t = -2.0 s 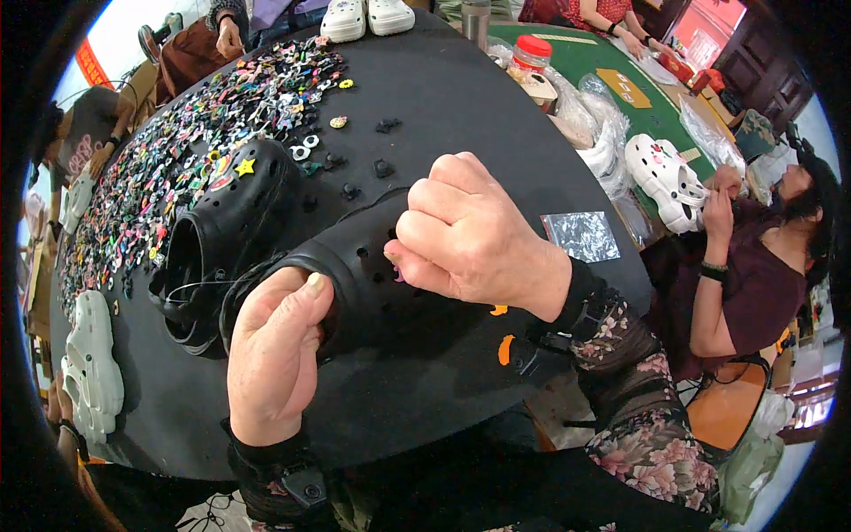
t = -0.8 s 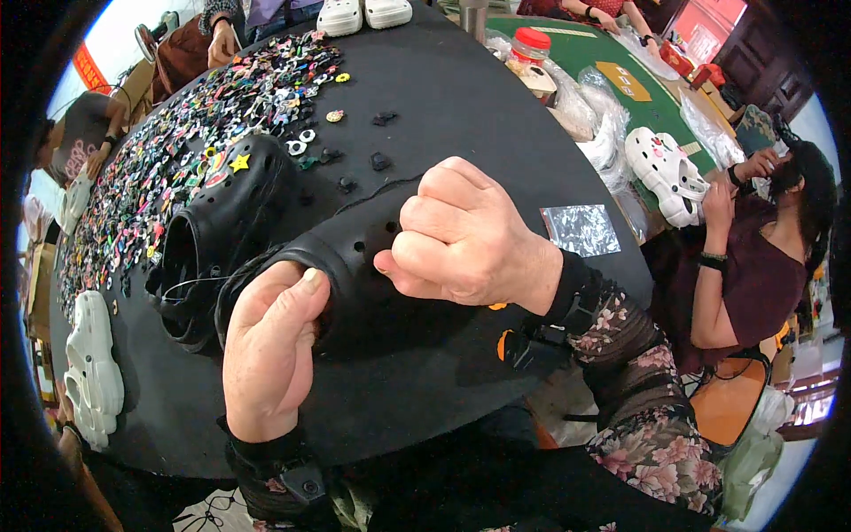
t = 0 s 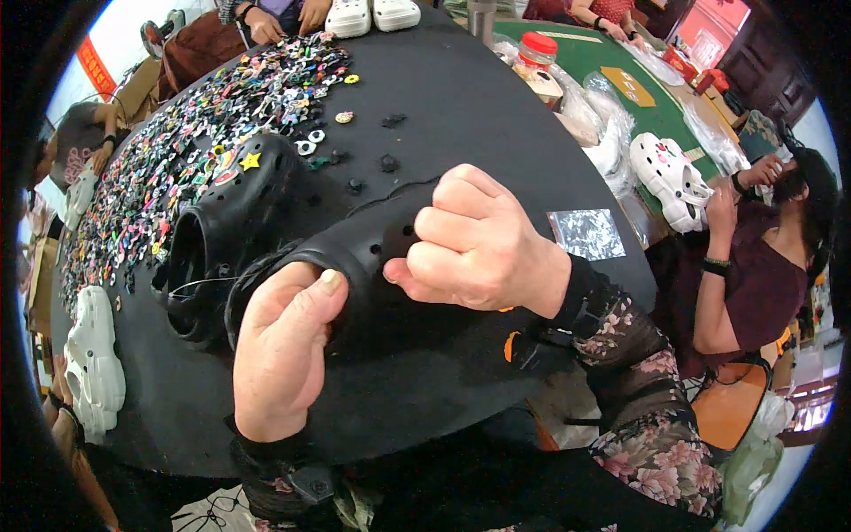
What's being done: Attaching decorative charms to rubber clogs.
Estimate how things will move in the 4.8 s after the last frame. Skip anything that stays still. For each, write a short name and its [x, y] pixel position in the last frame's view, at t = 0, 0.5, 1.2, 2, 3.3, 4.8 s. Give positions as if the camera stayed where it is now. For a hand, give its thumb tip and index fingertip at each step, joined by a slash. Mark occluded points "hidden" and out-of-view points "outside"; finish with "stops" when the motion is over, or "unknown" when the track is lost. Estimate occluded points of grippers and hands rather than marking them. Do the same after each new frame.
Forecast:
left hand: [331, 273]/[358, 245] [343, 277]/[369, 248] [349, 272]/[374, 241] [360, 275]/[386, 251] [337, 260]/[365, 243] [340, 265]/[364, 253]
right hand: [394, 264]/[450, 265] [407, 264]/[450, 262] [408, 264]/[459, 268] [413, 275]/[464, 275] [400, 265]/[444, 253] [400, 275]/[446, 271]

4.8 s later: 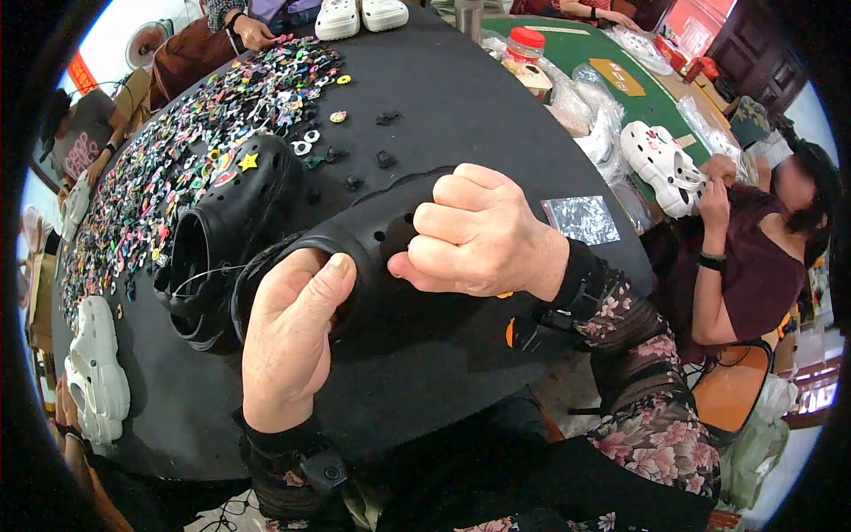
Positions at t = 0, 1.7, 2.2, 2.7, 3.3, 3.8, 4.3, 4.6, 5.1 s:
black rubber clog with pink and white charms: [367, 257] [368, 250] [375, 255] [379, 255] [363, 251] [364, 250] [345, 259] [335, 256] [343, 253]
pink and rainbow charm: hidden [404, 224] [411, 241] [414, 242] [410, 239] [415, 242] [422, 243] hidden hidden
white glove-shaped charm: hidden [447, 242] [453, 256] [457, 256] hidden hidden hidden hidden hidden
left hand: [342, 256]/[364, 244] [337, 231]/[339, 261] [341, 265]/[359, 227] [337, 263]/[357, 229] [341, 255]/[358, 224] [347, 257]/[367, 225] [363, 264]/[376, 243] [386, 252]/[390, 254] [395, 254]/[397, 251]
right hand: [400, 265]/[444, 259] [476, 112]/[481, 157] [489, 100]/[494, 141] [448, 148]/[471, 161] [421, 251]/[419, 229] [423, 251]/[415, 231] [430, 250]/[419, 235] [447, 248]/[436, 236] [453, 250]/[431, 238]

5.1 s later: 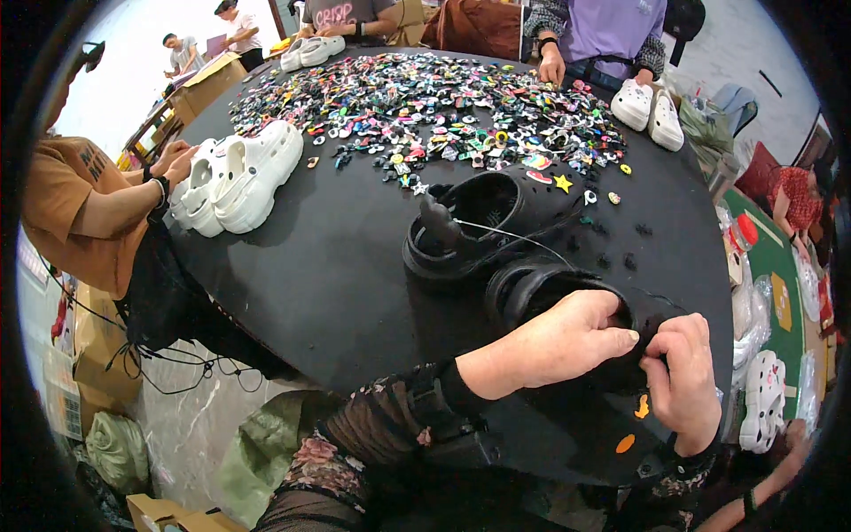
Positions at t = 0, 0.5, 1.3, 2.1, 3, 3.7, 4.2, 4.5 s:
black rubber clog with pink and white charms: [594, 309] [589, 311] [616, 329] [617, 328] [614, 326] [624, 324] stops
white glove-shaped charm: hidden hidden [647, 385] hidden [646, 380] [654, 366] stops
left hand: [631, 339]/[625, 337] [632, 346]/[639, 326] [620, 342]/[622, 336] [630, 345]/[608, 353] [629, 320]/[596, 339] [629, 295]/[596, 319] stops
right hand: [650, 363]/[656, 347] [653, 367]/[654, 361] [645, 379]/[651, 368] [646, 381]/[653, 372] [644, 370]/[653, 360] [661, 380]/[675, 360] [645, 382]/[659, 358] [645, 380]/[659, 358]

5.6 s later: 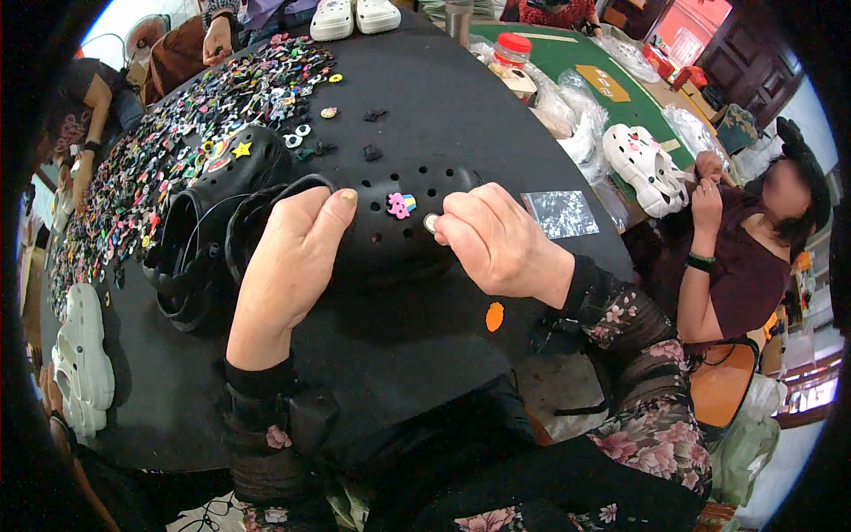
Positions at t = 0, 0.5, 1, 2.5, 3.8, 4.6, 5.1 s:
black rubber clog with pink and white charms: [362, 223] [363, 218] [363, 214] [363, 218] [365, 214] [363, 245] [351, 266]
pink and rainbow charm: [400, 205] [401, 194] [398, 189] [399, 190] [400, 193] [391, 225] [410, 240]
white glove-shaped charm: [432, 223] [432, 211] [434, 212] [430, 199] [441, 217] [432, 248] [451, 265]
left hand: [349, 191]/[331, 236] [352, 178]/[329, 217] [350, 169]/[338, 211] [358, 172]/[342, 202] [355, 204]/[331, 189] [337, 229]/[309, 265] [391, 257]/[351, 277]
right hand: [446, 237]/[440, 219] [441, 213]/[449, 208] [436, 233]/[439, 205] [438, 194]/[446, 190] [446, 144]/[464, 106] [441, 144]/[438, 144] [459, 183]/[453, 180]

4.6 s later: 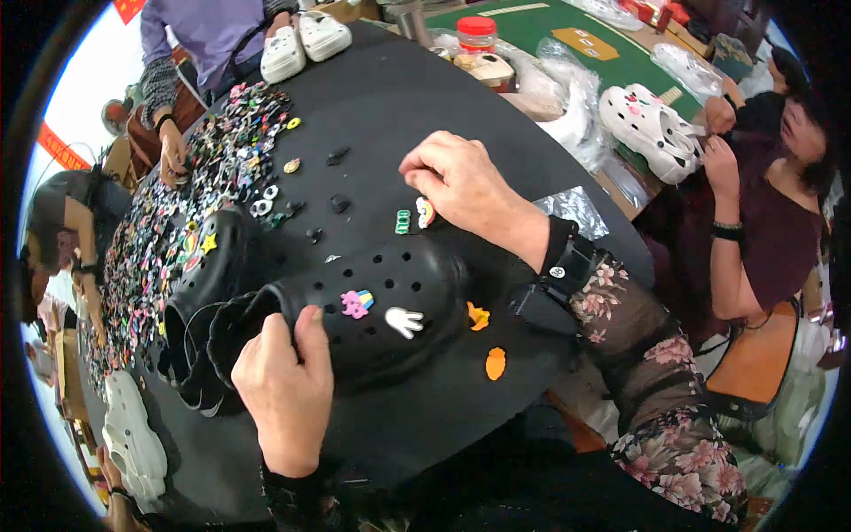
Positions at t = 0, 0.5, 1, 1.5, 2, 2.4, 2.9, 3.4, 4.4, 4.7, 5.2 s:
black rubber clog with pink and white charms: [343, 317] [336, 344] [342, 336] [332, 352] stops
black rubber clog with yellow star charm: [205, 299] [205, 299] [205, 299] [214, 305] [238, 281] [202, 269] [237, 269] [243, 270] [246, 267] [246, 264] [239, 263]
pink and rainbow charm: [356, 303] [369, 326] [377, 318] stops
white glove-shaped charm: [403, 321] [415, 344] [425, 335] stops
orange multicolored charm: [195, 243] [195, 243] [195, 243] [195, 243] [195, 229] [195, 212] [249, 223] [255, 230] [274, 239] [279, 241] [333, 212]
left hand: [311, 310]/[292, 353] [363, 336]/[334, 357] [370, 324]/[346, 341] [154, 320]/[176, 311] [196, 261]/[212, 261] [206, 274]/[218, 298] [249, 286]/[257, 310] [255, 289]/[258, 323] [255, 283]/[258, 311] [256, 282]/[261, 304] [224, 290]/[237, 304]
right hand: [409, 178]/[408, 177] [443, 211]/[438, 208] [438, 196]/[431, 192] [154, 212]/[146, 211] [205, 241]/[203, 236] [211, 219]/[193, 209] [265, 227]/[242, 211] [273, 229]/[251, 218] [284, 246]/[269, 239] [285, 242]/[272, 229] [342, 175]/[340, 164]

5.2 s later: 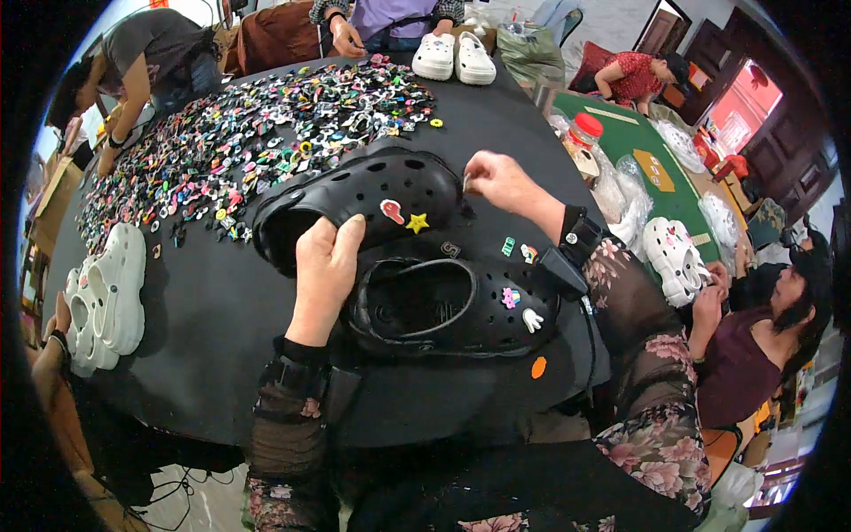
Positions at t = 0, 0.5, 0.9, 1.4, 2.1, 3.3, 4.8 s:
black rubber clog with yellow star charm: [359, 203] [348, 200] [338, 196] [332, 200] [336, 207] [327, 204] [312, 201]
left hand: [357, 218]/[353, 236] [343, 213]/[336, 239] [332, 208]/[331, 237] [325, 202]/[326, 236] [332, 206]/[324, 246] [315, 205]/[324, 214] [297, 198]/[304, 214]
right hand: [465, 185]/[465, 177] [472, 201]/[459, 189] [434, 181]/[427, 166] [398, 206]/[389, 192] [402, 228]/[403, 220] [399, 222]/[394, 212] [385, 210]/[385, 200]

